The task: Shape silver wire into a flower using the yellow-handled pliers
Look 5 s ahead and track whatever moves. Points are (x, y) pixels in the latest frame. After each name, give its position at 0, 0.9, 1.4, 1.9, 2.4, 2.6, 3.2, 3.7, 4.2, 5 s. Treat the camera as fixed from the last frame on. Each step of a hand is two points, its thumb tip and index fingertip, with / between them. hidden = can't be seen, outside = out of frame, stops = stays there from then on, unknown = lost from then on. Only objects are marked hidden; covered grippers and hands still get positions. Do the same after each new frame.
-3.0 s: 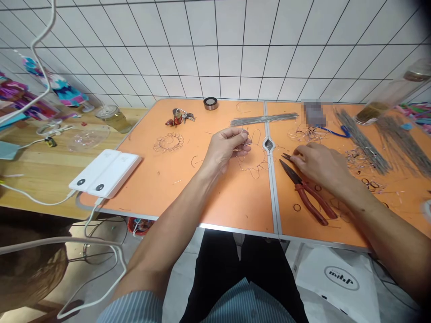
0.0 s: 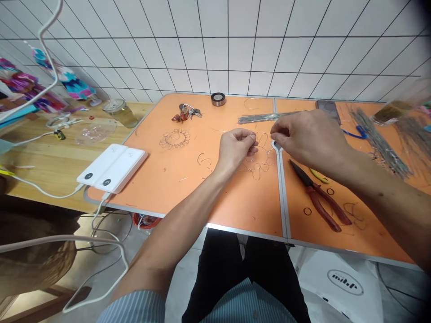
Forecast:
left hand: (254, 135)/(256, 138) (253, 130)/(253, 134) (257, 133)/(256, 137) (256, 132)/(254, 134) (257, 131)/(259, 136) (255, 131)/(257, 136) (263, 123)/(257, 134) (262, 128)/(258, 136) (259, 128)/(256, 135) (271, 135)/(261, 138)
right hand: (280, 134)/(275, 142) (266, 137)/(261, 139) (278, 124)/(274, 126) (271, 140)/(271, 146) (271, 143)/(270, 147) (268, 144)/(266, 148) (277, 135)/(272, 138) (274, 135)/(270, 137) (274, 141)/(271, 144) (270, 147)/(268, 152)

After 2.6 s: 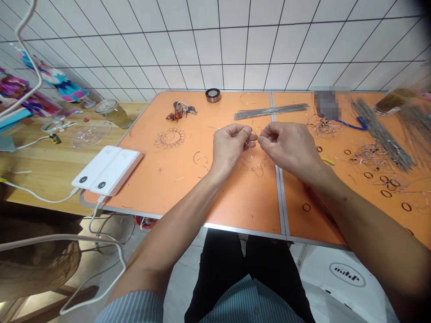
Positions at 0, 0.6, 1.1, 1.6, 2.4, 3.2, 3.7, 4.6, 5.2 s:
left hand: (250, 126)/(253, 132) (258, 118)/(252, 130) (257, 123)/(254, 131) (254, 124)/(251, 131) (266, 130)/(257, 134) (267, 126)/(260, 134) (270, 129)/(258, 133) (268, 133)/(256, 134) (264, 134)/(259, 133)
right hand: (264, 140)/(262, 144) (273, 130)/(268, 134) (270, 130)/(266, 133) (271, 137)/(267, 140) (267, 143)/(265, 149) (268, 143)/(266, 148) (270, 142)/(268, 146) (267, 144)/(265, 148) (267, 147)/(264, 151)

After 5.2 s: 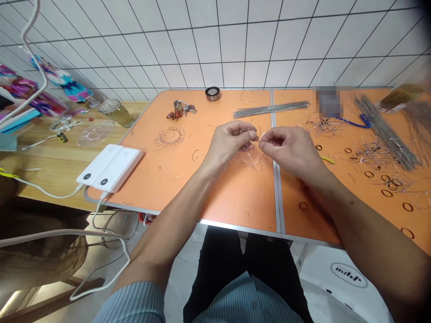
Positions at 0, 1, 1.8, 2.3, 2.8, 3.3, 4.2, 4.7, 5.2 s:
yellow-handled pliers: (323, 159) (311, 160) (331, 139) (330, 148) (330, 145) (304, 153) (267, 133) (264, 134) (268, 132)
silver wire flower in progress: (253, 153) (252, 152) (252, 152) (255, 154) (253, 152) (251, 154) (255, 166) (255, 168) (256, 165)
left hand: (259, 132)/(254, 131) (260, 132)/(252, 132) (254, 126)/(249, 127) (255, 125)/(248, 127) (255, 126)/(248, 127) (258, 130)/(251, 130) (265, 148)/(264, 146) (266, 152)/(263, 152) (258, 135)/(264, 141)
right hand: (263, 145)/(261, 149) (310, 159)/(315, 162) (331, 144)/(332, 140) (326, 149)/(324, 153) (325, 146)/(316, 138) (303, 157)/(308, 169) (263, 136)/(266, 144) (259, 141)/(263, 144) (267, 137)/(265, 144)

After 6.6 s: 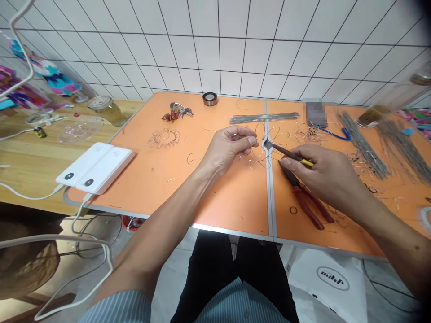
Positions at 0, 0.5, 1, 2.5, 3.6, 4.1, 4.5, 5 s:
yellow-handled pliers: (296, 158) (277, 149) (277, 146) (289, 154) (288, 151) stops
left hand: (264, 137)/(253, 137) (268, 142)/(256, 139) (265, 144)/(259, 145) (266, 138)/(258, 141) (274, 149)/(262, 145) stops
right hand: (283, 158)/(284, 165) (264, 150)/(268, 162) (263, 149)/(265, 158) (279, 153)/(287, 169) (279, 153)/(286, 164) (281, 152)/(287, 161) (282, 152)/(285, 159) (279, 152)/(297, 165)

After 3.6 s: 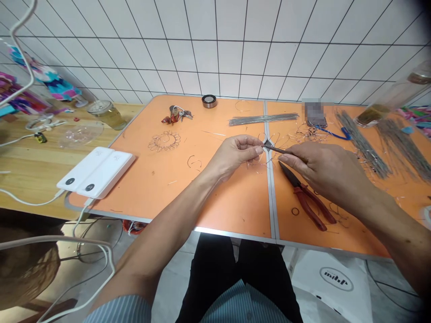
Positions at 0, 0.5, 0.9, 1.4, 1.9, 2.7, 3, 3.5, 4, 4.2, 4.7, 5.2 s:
yellow-handled pliers: (288, 153) (288, 152) (288, 151) (288, 151) (288, 153) (287, 157) (290, 154) (277, 146) (279, 144) (280, 144) (277, 144) (275, 144)
silver wire flower in progress: (263, 152) (265, 151) (265, 151) (263, 153) (262, 151) (263, 147) (257, 143) (258, 147) stops
left hand: (274, 151)/(262, 147) (274, 153)/(263, 147) (275, 152)/(264, 148) (275, 154)/(264, 147) (275, 155)/(265, 149) (277, 153)/(265, 152) (271, 145)/(258, 144) (270, 142)/(258, 141) (266, 139)/(256, 138) (268, 140)/(256, 137) (267, 139)/(258, 137) (258, 141)/(256, 139)
right hand: (280, 155)/(287, 165) (281, 153)/(287, 162) (282, 153)/(285, 160) (280, 154)/(298, 166) (276, 152)/(300, 168) (275, 151)/(285, 175) (273, 164)/(296, 177) (253, 150)/(261, 151) (257, 146)/(260, 147) (260, 146)/(260, 148) (255, 148)/(260, 149) (256, 149)/(259, 151)

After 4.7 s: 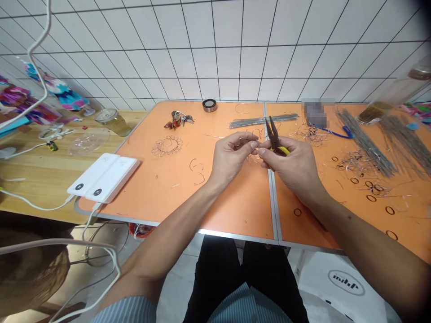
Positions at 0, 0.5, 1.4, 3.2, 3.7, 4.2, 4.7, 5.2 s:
yellow-handled pliers: (276, 145) (274, 146) (269, 149) (278, 153) (277, 153) (279, 155) (282, 156) (284, 153)
left hand: (265, 141)/(257, 139) (258, 143)/(255, 141) (257, 142)/(248, 141) (261, 148)/(249, 144) (261, 148)/(251, 143) (267, 152)/(254, 143) (271, 151)/(256, 141) (265, 145)/(251, 139)
right hand: (255, 150)/(260, 151) (255, 150)/(259, 153) (256, 153)/(255, 155) (276, 152)/(270, 164) (285, 155)/(287, 169) (278, 159)/(292, 169) (270, 161)/(294, 170) (279, 158)/(301, 174)

